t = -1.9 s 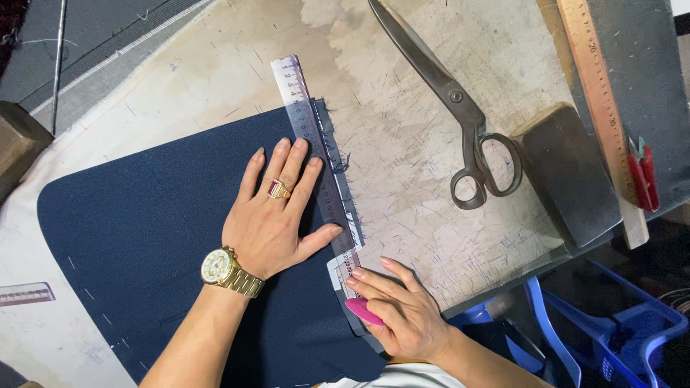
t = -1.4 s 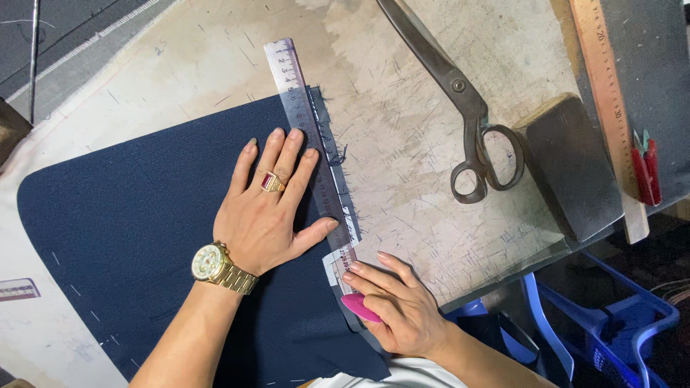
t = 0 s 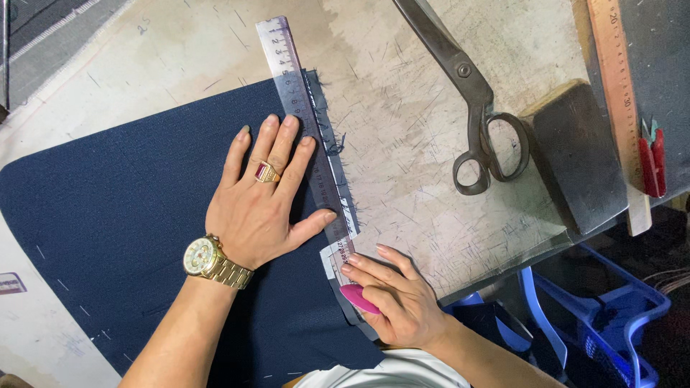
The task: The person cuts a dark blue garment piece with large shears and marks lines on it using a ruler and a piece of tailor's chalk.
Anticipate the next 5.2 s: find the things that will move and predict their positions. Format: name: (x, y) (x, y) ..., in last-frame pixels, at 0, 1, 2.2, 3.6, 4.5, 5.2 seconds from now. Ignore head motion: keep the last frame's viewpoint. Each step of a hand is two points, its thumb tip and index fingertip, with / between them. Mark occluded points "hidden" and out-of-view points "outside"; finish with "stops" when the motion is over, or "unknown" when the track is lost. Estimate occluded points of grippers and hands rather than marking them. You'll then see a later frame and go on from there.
pink tailor's chalk: (359, 299) (359, 297) (400, 288) (308, 58) (343, 147) (330, 132)
left hand: (336, 213)/(312, 139) (336, 213)/(312, 139) (341, 233)/(312, 137) stops
right hand: (364, 305)/(355, 291) (364, 306)/(354, 290) (392, 299)/(390, 284) (305, 56)/(302, 54) (339, 149)/(340, 156) (330, 132)/(325, 136)

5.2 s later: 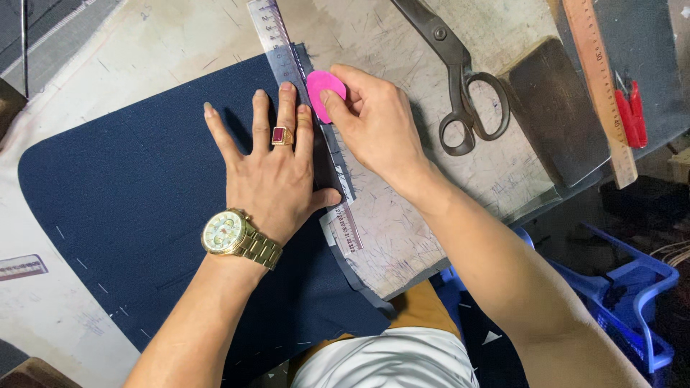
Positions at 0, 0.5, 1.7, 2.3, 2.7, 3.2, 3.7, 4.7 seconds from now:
long clear plastic ruler: (309, 129) (314, 128) (318, 132) (320, 135) (288, 150) (373, 166) (422, 169) (422, 169)
pink tailor's chalk: (326, 94) (331, 114) (342, 141) (363, 209) (437, 250) (464, 240) (409, 238) (371, 292)
left hand: (338, 199)/(304, 102) (338, 200)/(304, 102) (342, 198)/(305, 104) (343, 197)/(305, 102) (313, 197)/(277, 119) (382, 162)/(352, 173) (384, 249)/(399, 258) (370, 299)/(372, 303)
right hand: (326, 93)/(321, 98) (330, 113)/(345, 132) (343, 142)/(353, 152) (363, 214)/(361, 201) (440, 259)/(436, 244) (468, 249)/(462, 216) (415, 240)/(406, 211) (375, 297)/(366, 282)

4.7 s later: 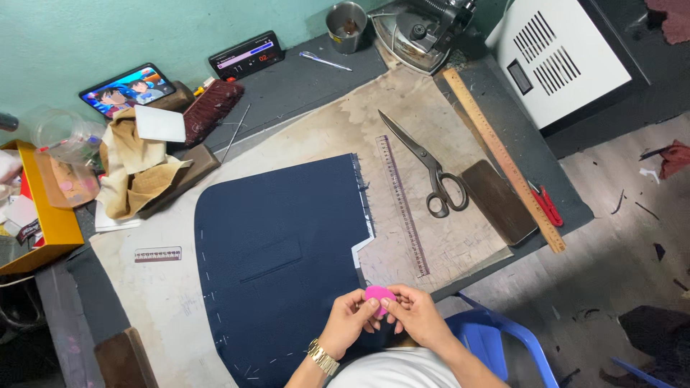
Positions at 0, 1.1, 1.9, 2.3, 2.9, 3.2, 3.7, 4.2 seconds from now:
long clear plastic ruler: (403, 204) (355, 198) (354, 177) stops
pink tailor's chalk: (378, 299) (425, 252) (379, 259) stops
left hand: (378, 300)/(379, 308) (362, 250)/(350, 256) (361, 222)/(352, 188) stops
right hand: (381, 302)/(376, 295) (428, 253)/(423, 258) (377, 259)/(379, 262) stops

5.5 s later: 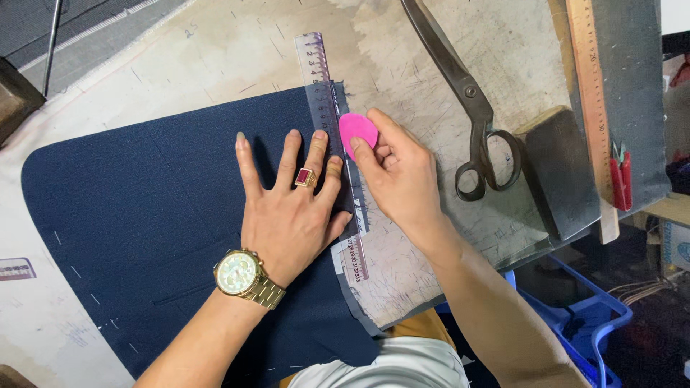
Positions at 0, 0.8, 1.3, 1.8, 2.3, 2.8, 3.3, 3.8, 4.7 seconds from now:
long clear plastic ruler: (333, 156) (334, 155) (334, 155) (333, 156) (433, 212) stops
pink tailor's chalk: (358, 135) (363, 162) (373, 182) (378, 229) (457, 270) (201, 323) hidden hidden hidden
large metal tailor's shears: (471, 96) (471, 96) (471, 96) (471, 96) (471, 96) (471, 96) (480, 83) (476, 167) (411, 349)
left hand: (346, 216)/(338, 159) (348, 217)/(340, 157) (347, 216)/(339, 159) (347, 216)/(337, 159) (429, 275)/(431, 253) (192, 326)/(206, 331) outside (93, 306)/(90, 290) (317, 276)/(308, 258)
right hand: (360, 143)/(368, 114) (365, 169)/(367, 145) (374, 191)/(377, 165) (380, 236)/(377, 215) (457, 286)/(466, 250) (382, 271)/(385, 243) (477, 167)/(477, 156) (479, 225)/(494, 194) (407, 386)/(405, 387)

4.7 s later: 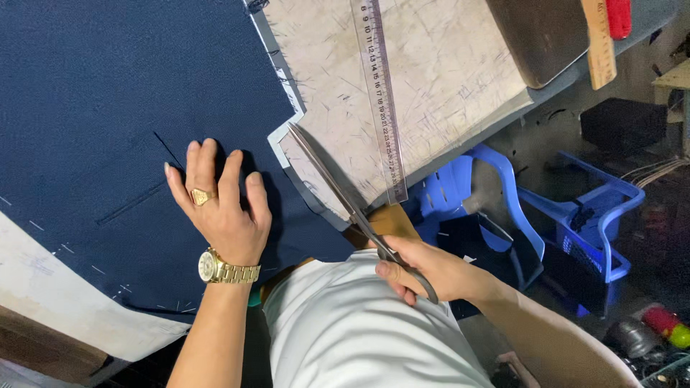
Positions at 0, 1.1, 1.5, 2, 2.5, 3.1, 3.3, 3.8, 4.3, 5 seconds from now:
large metal tailor's shears: (357, 217) (330, 183) (322, 181) (327, 183) (327, 183) (316, 165) (298, 146) (302, 149) (267, 108) (273, 109)
left hand: (256, 166)/(240, 146) (262, 123)/(276, 114) (262, 125)/(276, 114) (262, 124)/(276, 114) (262, 124)/(276, 114) (259, 124)/(277, 114) (260, 125)/(276, 116) (261, 125)/(277, 116) (258, 126)/(273, 118) (255, 128)/(272, 117)
right hand: (374, 265)/(377, 269) (340, 250)/(355, 221) (335, 249)/(348, 214) (338, 249)/(351, 225) (336, 249)/(350, 223) (328, 242)/(342, 203) (316, 229)/(329, 202) (316, 226)/(333, 210) (294, 209)/(308, 203) (294, 203)/(306, 195)

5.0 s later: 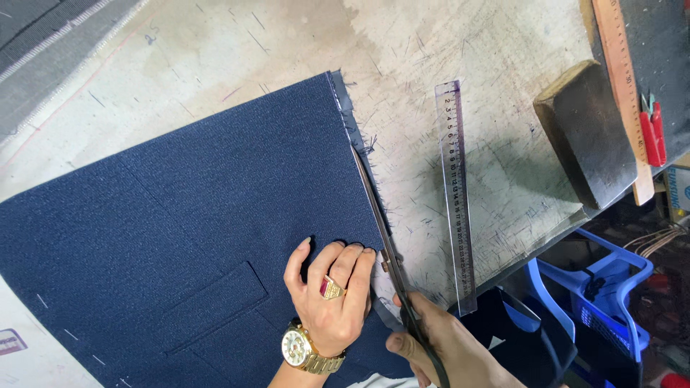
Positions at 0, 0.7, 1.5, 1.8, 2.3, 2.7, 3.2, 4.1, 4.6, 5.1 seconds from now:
large metal tailor's shears: (391, 261) (387, 244) (383, 231) (380, 227) (380, 223) (378, 221) (377, 216) (376, 222) (372, 213) (372, 209)
left hand: (361, 269)/(370, 253) (358, 271)/(369, 254) (356, 275)/(367, 263) (358, 276)/(367, 261) (367, 283)/(370, 259) (366, 284)/(369, 260) (364, 281)/(369, 261) (342, 277)/(346, 269) (341, 260)/(350, 248) (344, 261)/(353, 243)
right hand: (384, 336)/(380, 315) (375, 322)/(378, 307) (379, 307)/(369, 277) (371, 299)/(366, 278) (368, 294)/(377, 284) (370, 294)/(377, 287) (366, 292)/(378, 287) (393, 302)/(372, 280) (377, 287)/(364, 267) (364, 284)/(364, 263)

